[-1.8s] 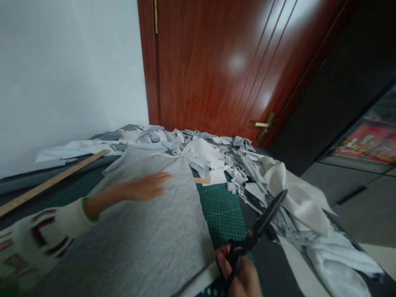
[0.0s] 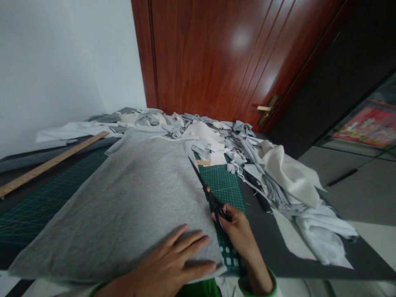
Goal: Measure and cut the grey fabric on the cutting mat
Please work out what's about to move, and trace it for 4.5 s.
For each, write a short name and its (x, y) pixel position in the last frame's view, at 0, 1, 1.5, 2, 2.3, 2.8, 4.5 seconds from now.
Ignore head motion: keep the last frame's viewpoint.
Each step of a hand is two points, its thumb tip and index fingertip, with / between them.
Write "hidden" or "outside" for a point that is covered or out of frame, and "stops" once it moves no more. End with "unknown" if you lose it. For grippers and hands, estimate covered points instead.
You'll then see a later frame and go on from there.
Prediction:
grey fabric piece: (136, 202) (132, 210) (138, 209) stops
black tailor scissors: (209, 194) (229, 188) (233, 202) (235, 198) (234, 199) (234, 202) hidden
left hand: (177, 266)/(215, 266) outside/(228, 273) (214, 294)/(229, 274) (209, 282)/(231, 269) (208, 284)/(230, 271) (204, 282)/(229, 270) (194, 273)/(212, 275)
right hand: (215, 211)/(222, 220) (241, 212)/(247, 223) (249, 223)/(256, 218) (256, 223)/(251, 212) (260, 225)/(255, 208) (263, 228)/(255, 207) unknown

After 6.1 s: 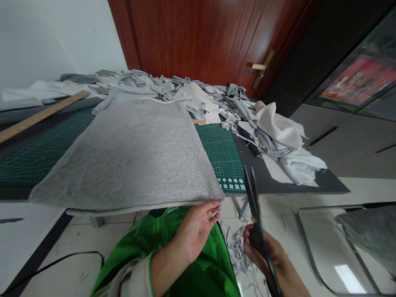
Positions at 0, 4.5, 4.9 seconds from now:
grey fabric piece: (139, 153) (148, 156) (144, 155)
black tailor scissors: (256, 221) (246, 215) (251, 198)
left hand: (219, 204)/(215, 203) (228, 206)/(226, 204) (231, 208)/(232, 207)
right hand: (242, 244)/(243, 241) (254, 240)/(245, 238) (236, 217)/(233, 216)

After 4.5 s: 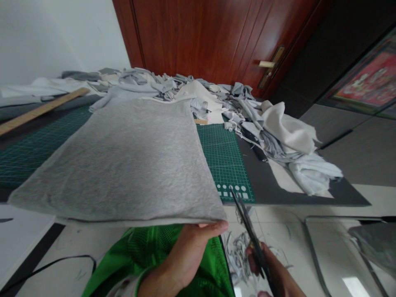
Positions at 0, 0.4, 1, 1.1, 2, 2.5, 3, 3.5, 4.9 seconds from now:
grey fabric piece: (133, 161) (128, 161) (126, 163) (127, 163) (127, 164) (86, 113) hidden hidden hidden
black tailor scissors: (249, 229) (255, 212) (229, 178) (231, 178) (263, 194) (242, 63) (156, 27) (204, 49) hidden
left hand: (228, 222)/(226, 217) (231, 225)/(233, 223) (228, 235)/(223, 204) (228, 237)/(224, 204) (194, 210)/(190, 196) (116, 122)/(141, 113) unknown
right hand: (258, 263)/(247, 256) (236, 235)/(234, 231) (214, 211)/(222, 204) (214, 210)/(222, 204) (230, 213)/(232, 212) (185, 124)/(204, 101) (152, 60)/(168, 53) (155, 78)/(177, 84) unknown

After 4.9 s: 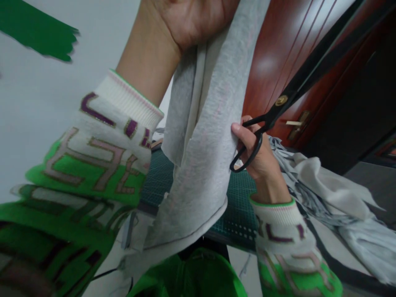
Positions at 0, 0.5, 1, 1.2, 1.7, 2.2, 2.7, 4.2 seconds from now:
grey fabric piece: (204, 140) (234, 161) (231, 187) (228, 183) (228, 186) (223, 188) stops
black tailor scissors: (282, 101) (390, 70) (277, 174) (294, 184) (276, 211) (233, 200) (230, 206) (231, 209)
right hand: (232, 126)/(236, 129) (274, 125)/(296, 133) (265, 179)/(270, 186) (277, 195)/(278, 213) (261, 225)/(267, 229) (241, 214)/(245, 211) (246, 223)/(243, 212) (248, 224)/(242, 214)

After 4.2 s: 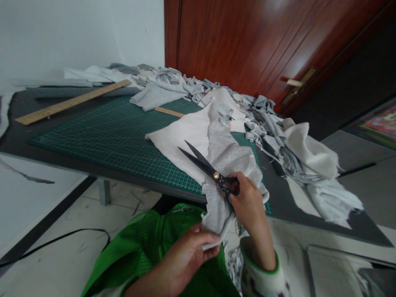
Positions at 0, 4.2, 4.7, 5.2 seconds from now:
grey fabric piece: (210, 157) outside (226, 123) (237, 134)
black tailor scissors: (217, 176) hidden (299, 94) (328, 128)

